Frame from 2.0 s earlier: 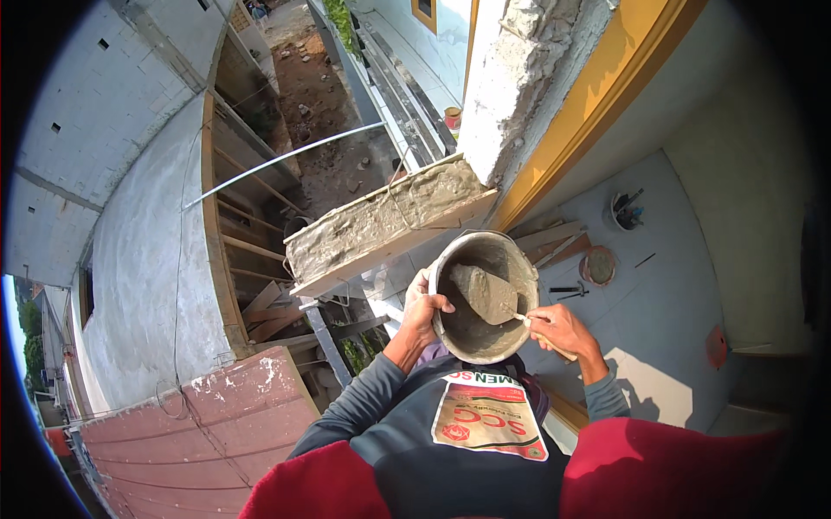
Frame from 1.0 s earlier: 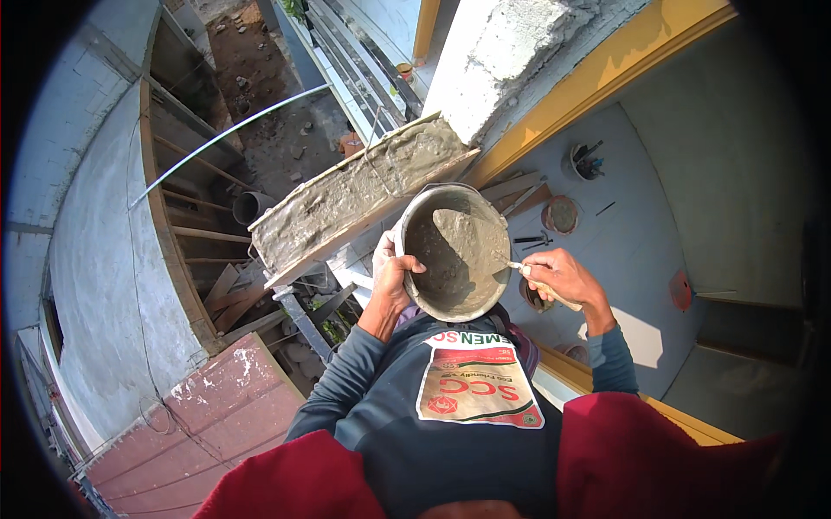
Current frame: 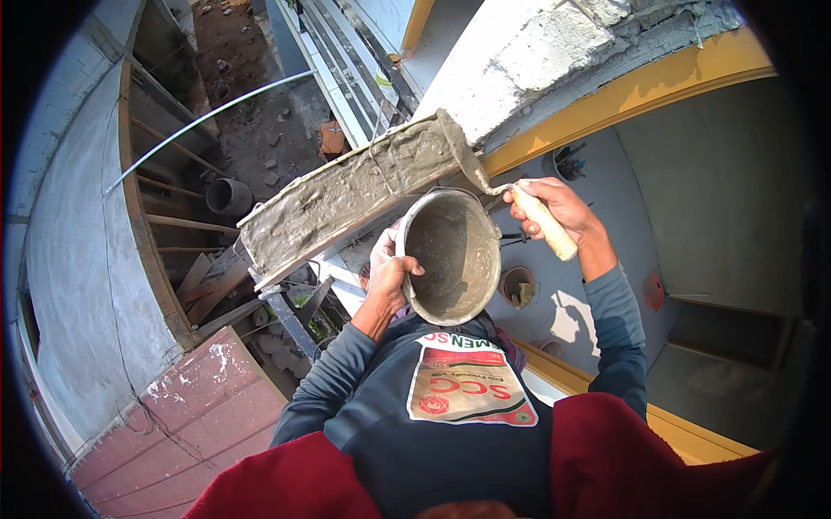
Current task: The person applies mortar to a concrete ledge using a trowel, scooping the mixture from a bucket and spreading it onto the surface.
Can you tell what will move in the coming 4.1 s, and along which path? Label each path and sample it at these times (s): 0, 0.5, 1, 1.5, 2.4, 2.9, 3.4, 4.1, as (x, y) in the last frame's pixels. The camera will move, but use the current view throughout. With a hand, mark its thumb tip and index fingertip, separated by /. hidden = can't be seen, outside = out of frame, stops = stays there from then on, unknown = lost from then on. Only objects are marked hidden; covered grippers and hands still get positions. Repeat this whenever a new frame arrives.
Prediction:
gray mortar bucket: (448, 257) (448, 259) (449, 259) (451, 262) (454, 263) (451, 259) (464, 265) (484, 288)
wooden-handled trowel: (491, 189) (496, 177) (476, 189) (479, 180) (444, 220) (488, 272) (482, 249) (495, 280)
left hand: (417, 273)/(414, 231) (418, 274)/(413, 239) (417, 275)/(413, 242) (419, 274)/(414, 240) (421, 274)/(419, 235) (417, 269)/(409, 242) (436, 274)/(434, 239) (458, 306)/(445, 275)
right hand: (524, 182)/(510, 200) (533, 170)/(515, 187) (516, 181)/(499, 196) (515, 174)/(497, 188) (485, 203)/(464, 226) (498, 303)/(506, 293) (489, 279)/(497, 271) (508, 288)/(510, 282)

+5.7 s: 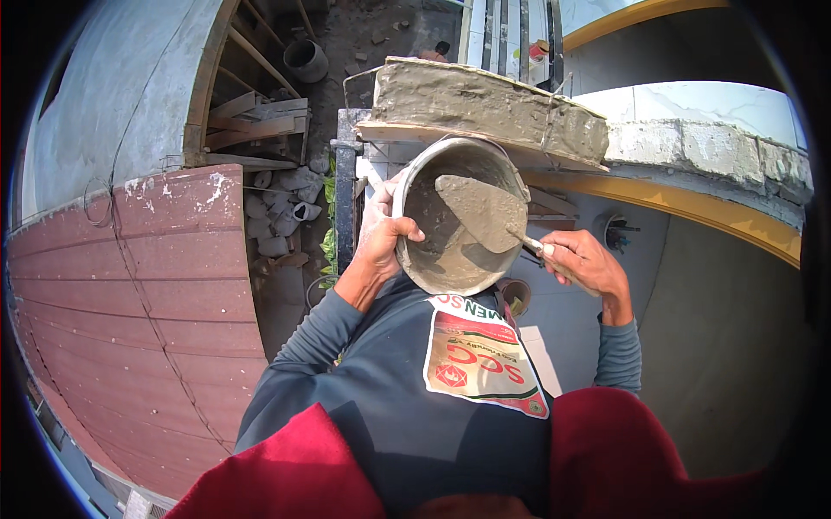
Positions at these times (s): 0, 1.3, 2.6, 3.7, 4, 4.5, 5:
wooden-handled trowel: (513, 232) (543, 137) (556, 146) (593, 194) (564, 174) (593, 167) (570, 170)
right hand: (546, 247)/(544, 260) (554, 173)/(561, 157) (569, 167)/(576, 182) (614, 203)/(594, 208) (594, 193)/(578, 193) (614, 187)/(601, 182) (595, 188)/(583, 189)

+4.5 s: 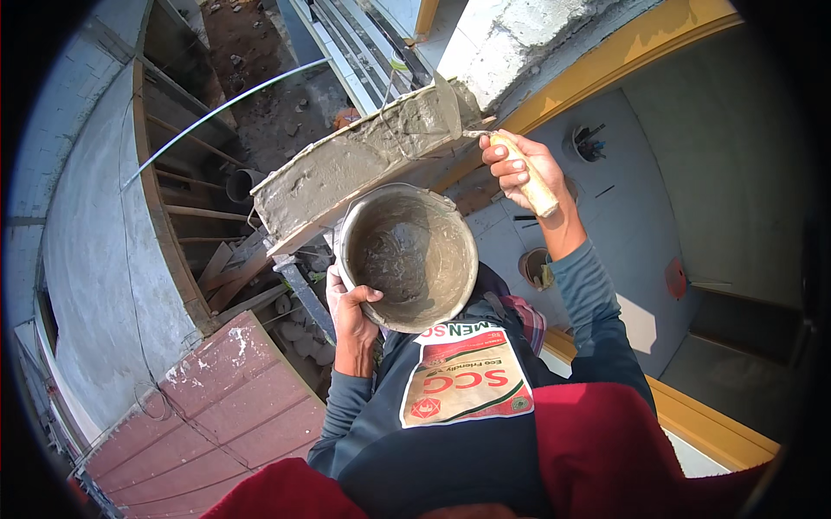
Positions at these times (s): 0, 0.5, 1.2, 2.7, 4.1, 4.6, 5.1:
wooden-handled trowel: (469, 132) (450, 154) (479, 168) (461, 160) (403, 193) (460, 172) (453, 177)
right hand: (503, 131)/(485, 139) (487, 147)/(472, 160) (517, 153)/(501, 174) (491, 145)/(481, 168) (422, 181)/(421, 204) (472, 167)/(473, 187) (468, 178)/(470, 195)

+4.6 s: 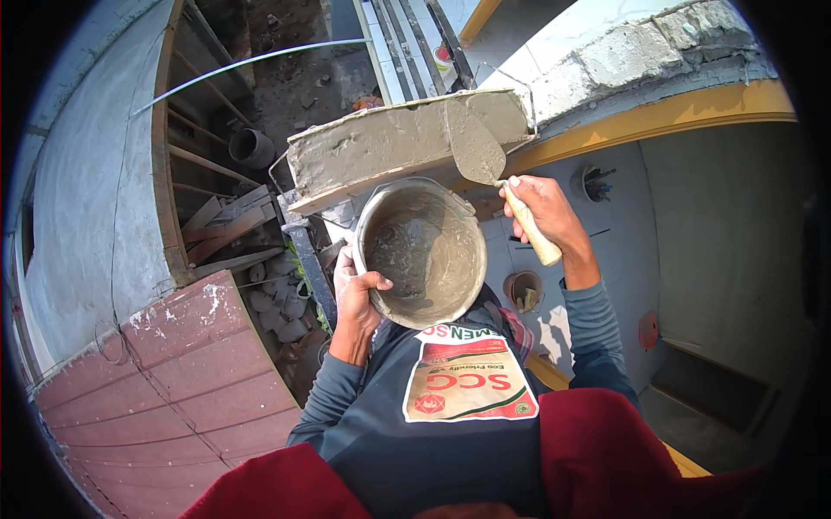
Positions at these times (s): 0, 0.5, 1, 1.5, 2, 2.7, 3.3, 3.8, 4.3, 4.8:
gray mortar bucket: (421, 253) (421, 252) (424, 252) (424, 252) (422, 253) (422, 253) (417, 256) (428, 259) (468, 264) (497, 238)
wooden-handled trowel: (496, 180) (491, 182) (503, 147) (499, 137) (493, 130) (488, 129) (511, 190) (475, 270) (571, 223) (583, 160)
left hand: (388, 283)/(369, 248) (389, 280)/(371, 246) (390, 279)/(373, 247) (391, 278)/(373, 243) (386, 279)/(370, 240) (388, 280)/(370, 246) (379, 285)/(362, 253) (386, 288)/(372, 253) (428, 278)/(424, 239) (461, 241)/(463, 205)
right hand: (510, 178)/(503, 197) (507, 187)/(501, 204) (505, 177)/(514, 164) (510, 164)/(518, 155) (501, 155)/(511, 146) (500, 158)/(508, 148) (519, 232)/(529, 216) (483, 300)/(489, 288) (566, 257)/(574, 248) (595, 202)/(596, 192)

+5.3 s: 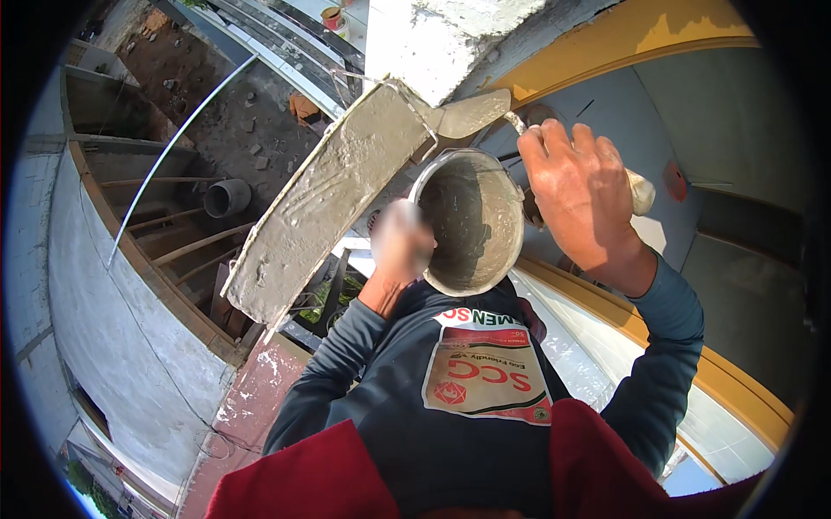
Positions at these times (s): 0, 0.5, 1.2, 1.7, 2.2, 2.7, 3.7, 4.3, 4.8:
gray mortar bucket: (466, 223) (462, 224) (461, 225) (458, 223) (468, 225) (462, 229) (455, 228) stops
wooden-handled trowel: (509, 115) (525, 115) (514, 116) (566, 189) (489, 221) (491, 251) (514, 137) (481, 119) (488, 120)
left hand: (431, 241)/(421, 206) (428, 243)/(420, 207) (424, 241)/(414, 206) (419, 238)/(410, 202) (430, 244)/(424, 204) (426, 254)/(420, 209) (419, 248)/(404, 214) stops
right hand: (548, 165)/(543, 151) (554, 177)/(555, 165) (541, 176)/(543, 161) (571, 242)/(581, 224) (497, 240)/(503, 230) (509, 255)/(514, 271) (516, 180)/(526, 168) (482, 166)/(500, 157) (487, 170)/(507, 164)

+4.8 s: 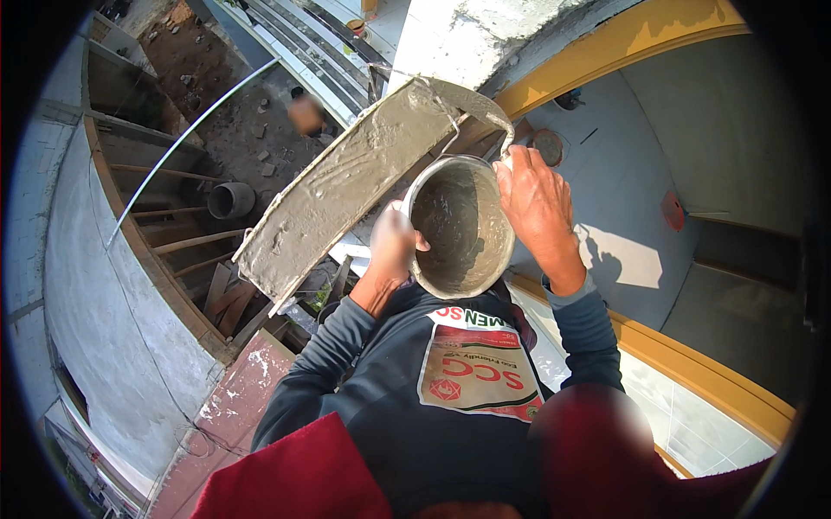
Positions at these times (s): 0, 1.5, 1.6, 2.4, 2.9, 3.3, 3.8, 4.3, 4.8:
wooden-handled trowel: (501, 125) (461, 158) (458, 157) (465, 159) (433, 190) (518, 209) (474, 261) (509, 238) (488, 126)
left hand: (425, 244)/(416, 209) (425, 258)/(412, 226) (426, 256)/(413, 224) (428, 257)/(417, 222) (428, 253)/(421, 220) (428, 250)/(416, 218) stops
right hand: (498, 167)/(515, 164) (476, 163)/(469, 184) (474, 154)/(466, 175) (479, 160)/(474, 181) (467, 190)/(456, 212) (528, 235)/(536, 226) (480, 265)/(493, 268) (533, 245)/(536, 259) (516, 166)/(519, 149)

